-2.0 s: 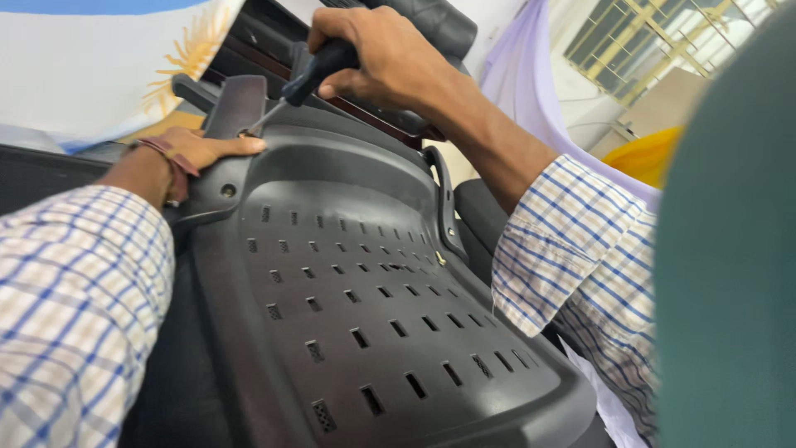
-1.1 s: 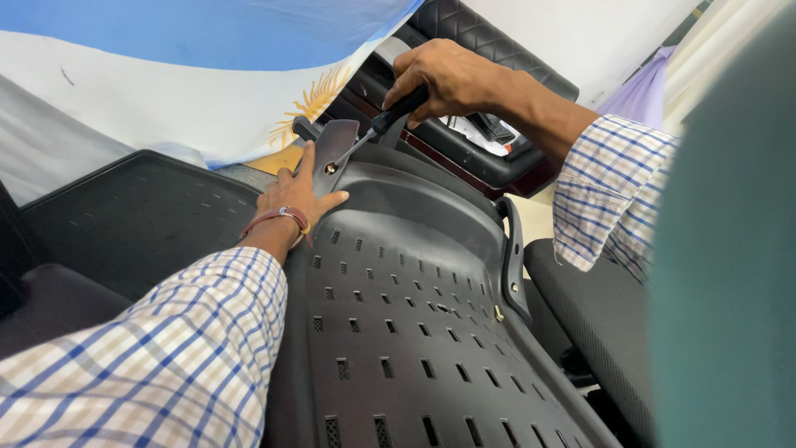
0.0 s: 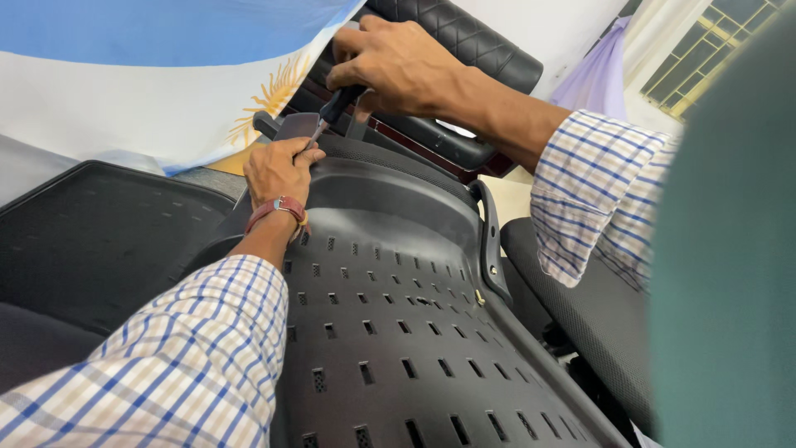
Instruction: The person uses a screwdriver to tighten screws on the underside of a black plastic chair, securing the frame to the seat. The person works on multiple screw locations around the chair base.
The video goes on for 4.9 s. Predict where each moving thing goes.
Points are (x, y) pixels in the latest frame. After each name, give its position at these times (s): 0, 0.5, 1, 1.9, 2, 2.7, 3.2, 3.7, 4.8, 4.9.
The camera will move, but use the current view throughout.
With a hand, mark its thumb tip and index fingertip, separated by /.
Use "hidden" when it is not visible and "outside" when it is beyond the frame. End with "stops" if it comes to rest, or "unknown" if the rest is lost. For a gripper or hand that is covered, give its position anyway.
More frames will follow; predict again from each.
black-handled screwdriver: (333, 108) (336, 111) (329, 98) (325, 99) (323, 99) (334, 102) (339, 104) hidden (349, 113) (350, 114)
right hand: (361, 118)/(331, 84) (354, 114)/(357, 83) (349, 90)/(329, 47) (336, 88)/(355, 58) (342, 79)/(362, 68) (321, 68)/(361, 55) (340, 101)/(341, 68) unknown

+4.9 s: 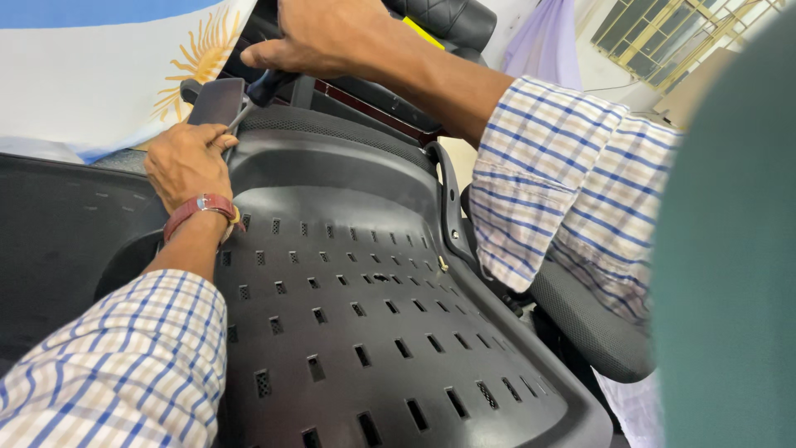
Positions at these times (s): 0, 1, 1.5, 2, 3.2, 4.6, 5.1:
black-handled screwdriver: (262, 88) (239, 72) (261, 78) (253, 68) (275, 60) (263, 63) (273, 75)
left hand: (234, 135)/(222, 129) (247, 169)/(227, 138) (235, 173)/(218, 142) (237, 169)/(213, 136) (247, 108)/(255, 111) (240, 110)/(250, 112) (239, 115)/(247, 118)
right hand: (254, 65)/(305, 37) (251, 92)/(238, 52) (265, 92)/(277, 62) (254, 69)/(250, 37) outside outside outside/(300, 25)

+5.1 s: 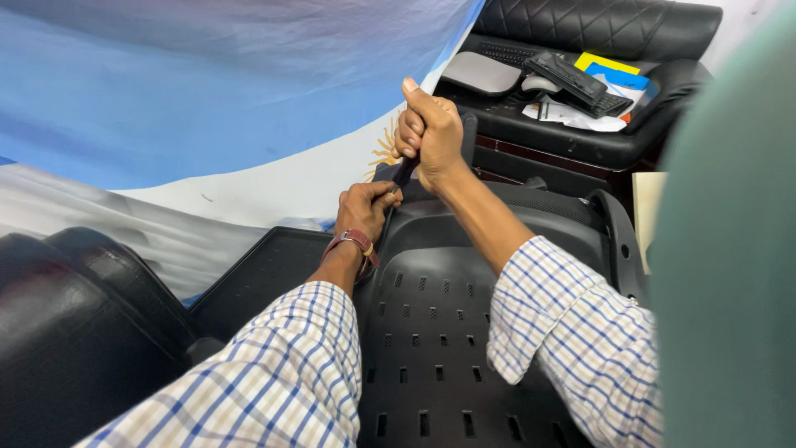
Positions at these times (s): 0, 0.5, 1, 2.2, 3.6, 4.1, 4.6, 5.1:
black-handled screwdriver: (407, 168) (399, 146) (393, 153) (402, 162) (412, 155) (421, 153) (421, 146) (415, 157)
left hand: (391, 194)/(397, 195) (388, 190)/(395, 196) (387, 192)/(397, 200) (395, 193)/(403, 201) (396, 232)/(390, 233) (399, 233)/(394, 226) (402, 234)/(386, 229) (396, 238)/(384, 215)
right hand: (411, 80)/(423, 127) (395, 66)/(386, 108) (381, 65)/(399, 115) (408, 71)/(420, 116) (430, 82)/(420, 114) (460, 71)/(446, 101) (424, 105)/(430, 99) (413, 124)/(422, 134)

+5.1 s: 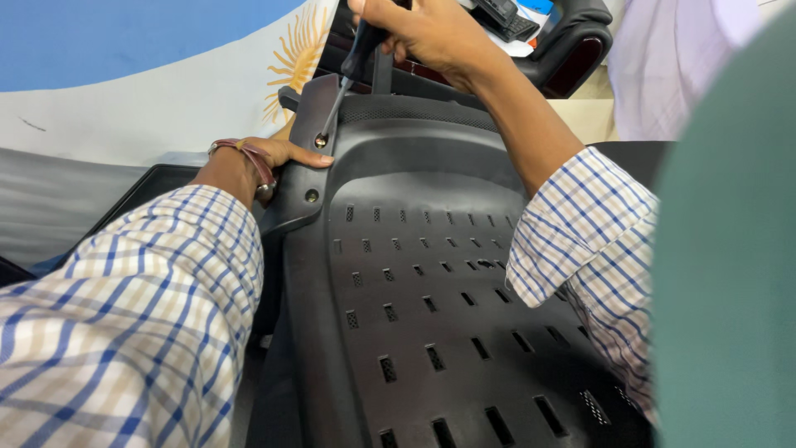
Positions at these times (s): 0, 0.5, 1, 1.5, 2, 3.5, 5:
black-handled screwdriver: (356, 60) (353, 58) (350, 60) (347, 61) (353, 60) (361, 71) (336, 61)
left hand: (328, 166)/(311, 141) (328, 165)/(316, 144) (327, 164)/(318, 152) (324, 162)/(313, 141) (330, 162)/(320, 149) (336, 159)/(313, 163) (342, 124)/(338, 112)
right hand: (356, 10)/(365, 31) outside/(360, 3) unknown

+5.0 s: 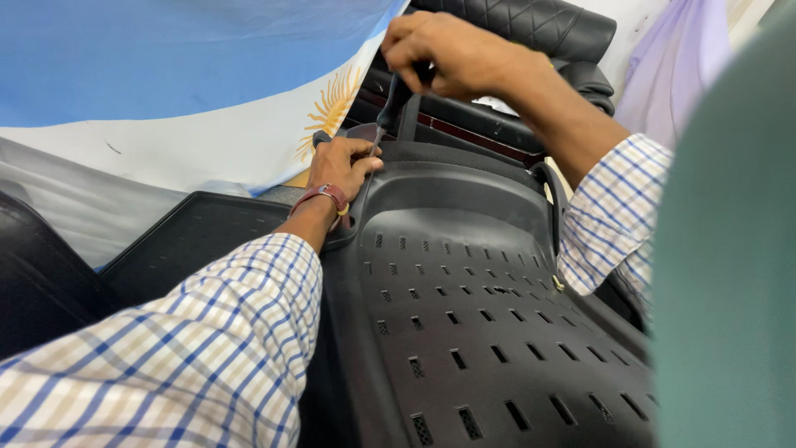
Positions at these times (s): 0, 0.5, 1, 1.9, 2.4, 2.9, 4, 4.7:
black-handled screwdriver: (391, 109) (404, 109) (379, 101) (409, 110) (409, 122) (386, 106) (380, 107) (377, 113)
left hand: (382, 162)/(379, 151) (376, 164)/(378, 154) (383, 164)/(381, 158) (378, 167)/(375, 154) (368, 169)/(365, 159) (369, 165)/(363, 159) (357, 167)/(351, 159) (367, 157)/(369, 150)
right hand: (417, 96)/(411, 77) (396, 50)/(463, 84) (397, 86)/(383, 58) (430, 97)/(417, 65) (411, 72)/(455, 77) (389, 99)/(392, 57) (382, 69)/(407, 54) (388, 83)/(385, 50)

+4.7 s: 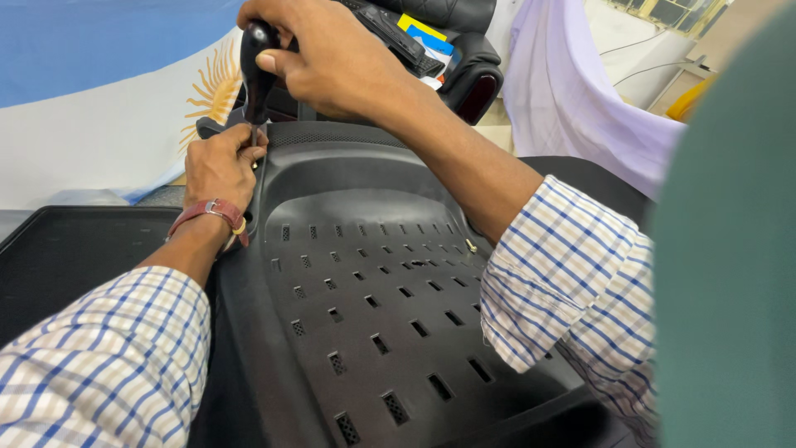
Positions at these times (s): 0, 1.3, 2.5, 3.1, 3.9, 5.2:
black-handled screwdriver: (256, 97) (270, 99) hidden (275, 97) (282, 83) (290, 91)
left hand: (262, 149)/(262, 140) (273, 153)/(261, 140) (267, 161)/(257, 146) (273, 157)/(267, 143) (272, 139)/(270, 124) (279, 150)/(269, 129)
right hand: (263, 61)/(252, 20) (274, 79)/(263, 45) unknown

